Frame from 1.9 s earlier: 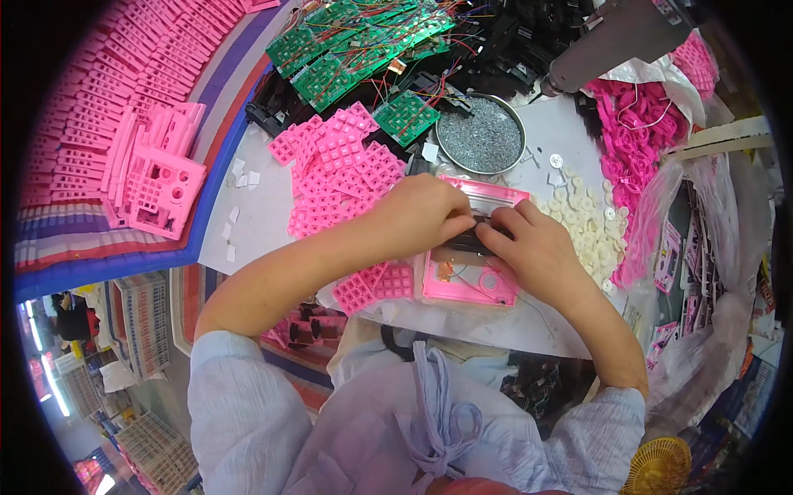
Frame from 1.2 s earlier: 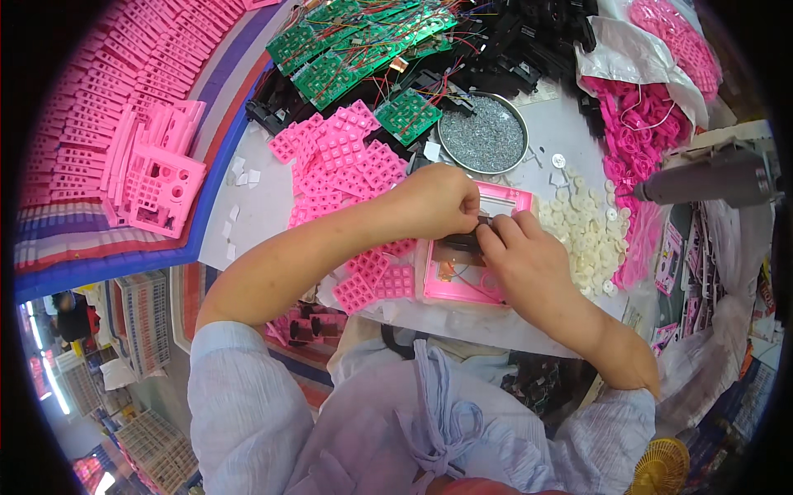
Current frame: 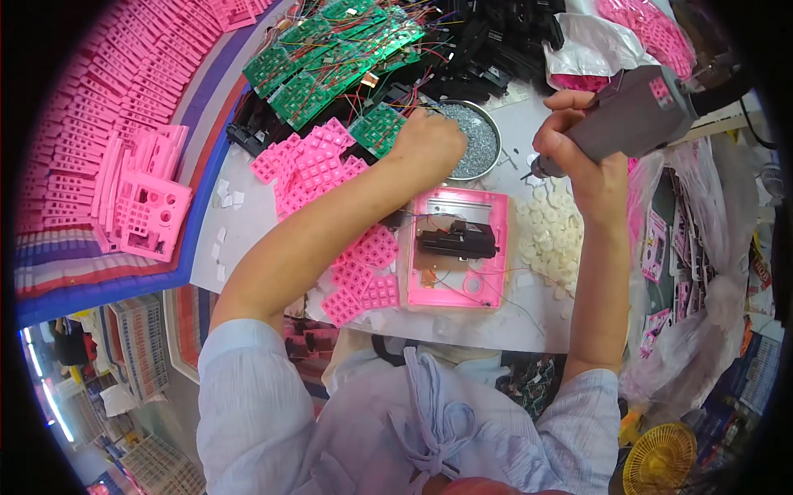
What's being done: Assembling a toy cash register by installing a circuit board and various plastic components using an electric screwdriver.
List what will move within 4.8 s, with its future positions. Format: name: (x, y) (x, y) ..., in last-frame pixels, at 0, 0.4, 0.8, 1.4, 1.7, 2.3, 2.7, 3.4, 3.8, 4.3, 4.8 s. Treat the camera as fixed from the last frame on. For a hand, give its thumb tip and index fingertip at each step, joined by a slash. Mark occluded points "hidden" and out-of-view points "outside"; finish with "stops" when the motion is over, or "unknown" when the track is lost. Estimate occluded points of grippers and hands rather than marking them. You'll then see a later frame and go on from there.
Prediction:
grey electric screwdriver: (619, 121) (617, 140) (646, 283) (622, 318) (638, 292) (630, 288) (575, 254) (562, 264) (669, 120) stops
black plastic roller mechanism: (458, 240) (458, 240) (458, 240) (458, 240) (464, 241) (460, 241) (445, 244) (439, 245) (453, 243) (461, 206) (459, 207)
left hand: (448, 149)/(448, 150) (462, 138)/(453, 137) (465, 266)/(463, 259) (460, 285)/(459, 273) (450, 232)/(441, 220) (441, 262)/(444, 226) (439, 264)/(444, 230) (443, 268)/(444, 242) (441, 266)/(445, 233) (448, 253)/(443, 202) (446, 225)/(445, 201)
right hand: (542, 135)/(547, 100) (546, 155)/(555, 122) (571, 290)/(583, 231) (532, 340)/(543, 292) (572, 301)/(587, 247) (560, 289)/(572, 238) (476, 244)/(486, 212) (450, 253)/(459, 242) (477, 265)/(469, 200) (486, 174)/(501, 176) (501, 214)/(484, 190)

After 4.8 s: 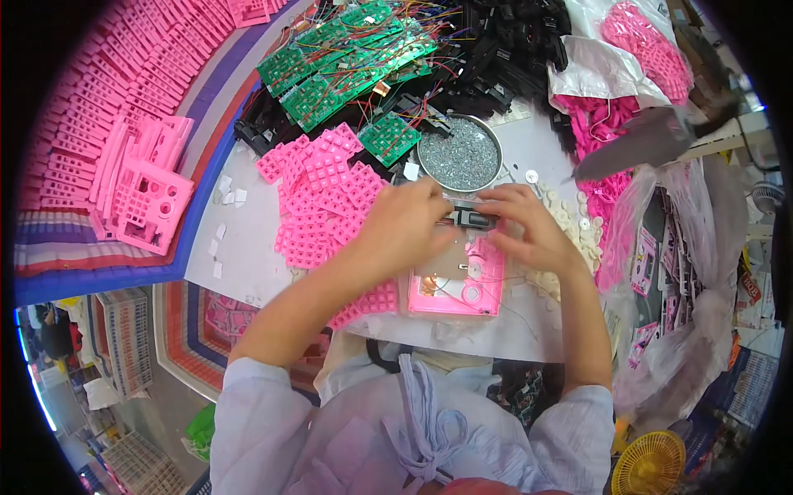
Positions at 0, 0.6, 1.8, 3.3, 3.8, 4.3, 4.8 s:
grey electric screwdriver: (638, 142) (633, 151) (627, 239) (641, 84) stops
left hand: (449, 235)/(449, 211) (468, 164)/(448, 160) (486, 239)/(490, 219) (254, 343)/(250, 310) (464, 308)/(473, 295) (426, 297)/(431, 288) (440, 293)/(446, 282)
right hand: (501, 227)/(487, 203) (590, 171)/(589, 103) (560, 230)/(575, 187) (613, 172)/(614, 160) (608, 188)/(613, 186) (595, 199)/(605, 194) (485, 290)/(486, 277)

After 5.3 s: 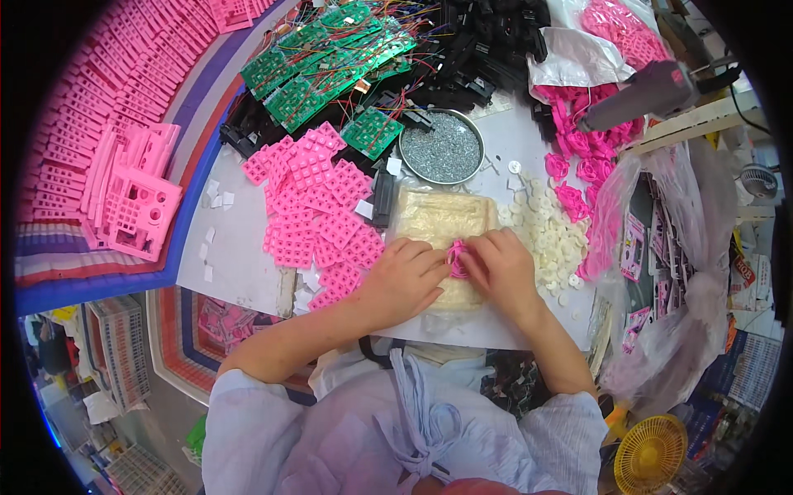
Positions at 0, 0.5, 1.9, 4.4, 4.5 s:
pink toy front panel with cartoon sticker: (140, 213) (140, 213) (174, 107) (421, 252) (421, 252)
left hand: (437, 291)/(450, 268) (439, 300)/(452, 271) (190, 179)/(171, 161) (416, 277)/(358, 204) (415, 277)/(357, 204)
right hand: (467, 256)/(471, 247) (472, 253)/(481, 252) (469, 281)/(467, 240) (450, 286)/(462, 234) (449, 286)/(461, 234)

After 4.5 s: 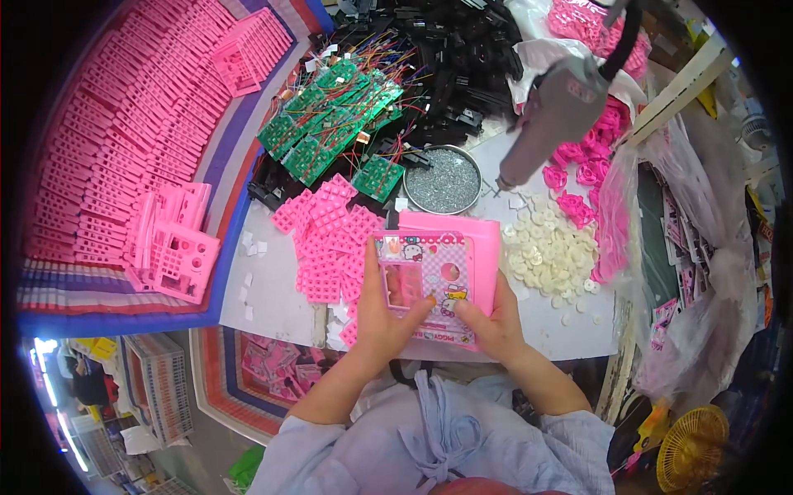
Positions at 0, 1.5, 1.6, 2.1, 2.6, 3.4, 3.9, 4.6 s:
pink toy front panel with cartoon sticker: (436, 280) (412, 284) (410, 284) (429, 265) (433, 266) (453, 273) stops
left hand: (427, 301)/(370, 243) (353, 253)/(373, 252) (348, 250)/(369, 253) (360, 256)/(390, 262) (379, 243)/(390, 230) (429, 325)/(440, 297) (449, 331)/(461, 298) (477, 324)/(473, 320)
right hand: (456, 305)/(463, 258) (452, 338)/(439, 284) (454, 340)/(442, 293) (459, 320)/(455, 287) (472, 317)/(464, 292) (488, 282)/(480, 244) (532, 273)/(532, 266) (486, 311)/(488, 298)

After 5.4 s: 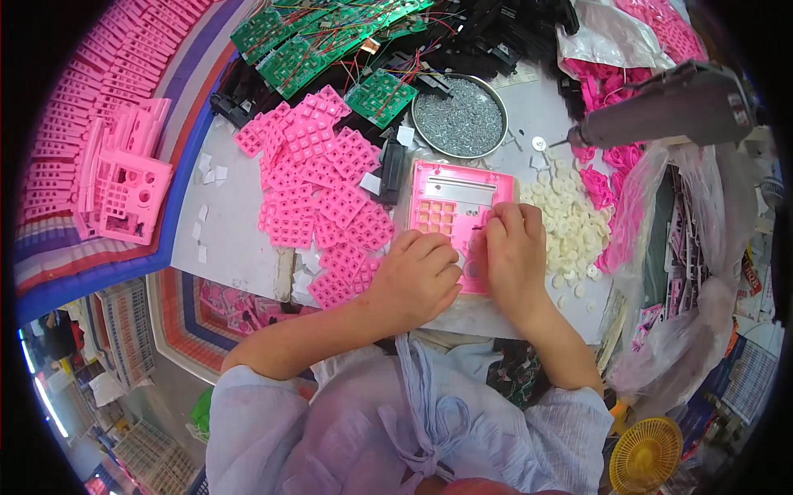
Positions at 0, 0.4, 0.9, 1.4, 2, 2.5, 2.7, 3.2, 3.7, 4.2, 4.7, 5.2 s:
grey electric screwdriver: (669, 109) (669, 109) (651, 114) (640, 294) (627, 326) (590, 271) (559, 282) (672, 260) (698, 165) stops
pink keypad button sheet: hidden hidden hidden hidden hidden hidden hidden hidden (362, 211) (417, 288) (435, 224) (427, 222)
left hand: (455, 290)/(455, 275) (456, 138)/(454, 134) (466, 127)/(458, 122) (476, 267)/(471, 258) (471, 287)/(474, 263) (459, 286)/(467, 256) (457, 281)/(462, 259) (381, 228)/(373, 201) (338, 208)/(342, 209) (391, 255)/(406, 261) (366, 247)/(378, 245) (374, 132)/(366, 128)
right hand: (486, 241)/(490, 227) (535, 191)/(551, 175) (598, 125)/(600, 69) (577, 302)/(593, 246) (553, 331)/(569, 286) (503, 256)/(523, 237) (479, 256)/(500, 248) (604, 250)/(616, 204) (593, 251)/(658, 228) (444, 289)/(439, 276) (439, 213)/(441, 191) (420, 301)/(430, 222)

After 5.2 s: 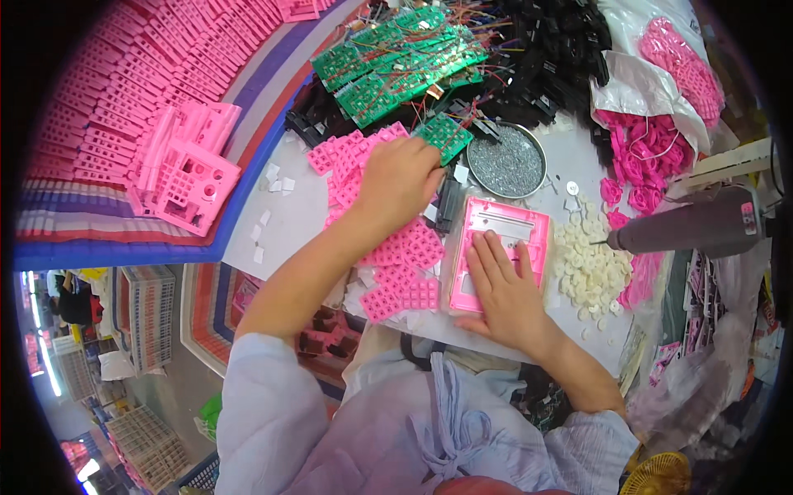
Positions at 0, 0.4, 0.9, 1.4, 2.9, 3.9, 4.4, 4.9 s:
green and brown circuit board with wires: (442, 137) (445, 134) (477, 204) (440, 224) (410, 290) (404, 286) (403, 279) (415, 298)
left hand: (437, 168)/(430, 163) (447, 157)/(431, 143) (434, 223)/(452, 207) (429, 244)/(428, 242) (396, 291)/(409, 272) (391, 290)/(402, 262) (394, 283)/(400, 258) (399, 290)/(423, 269)
right hand: (460, 322)/(477, 252) (462, 317)/(475, 252) (507, 231)/(482, 198) (473, 247)/(454, 226) (509, 325)/(506, 281) (480, 310)/(476, 300) (473, 311)/(464, 294) (444, 307)/(431, 259)

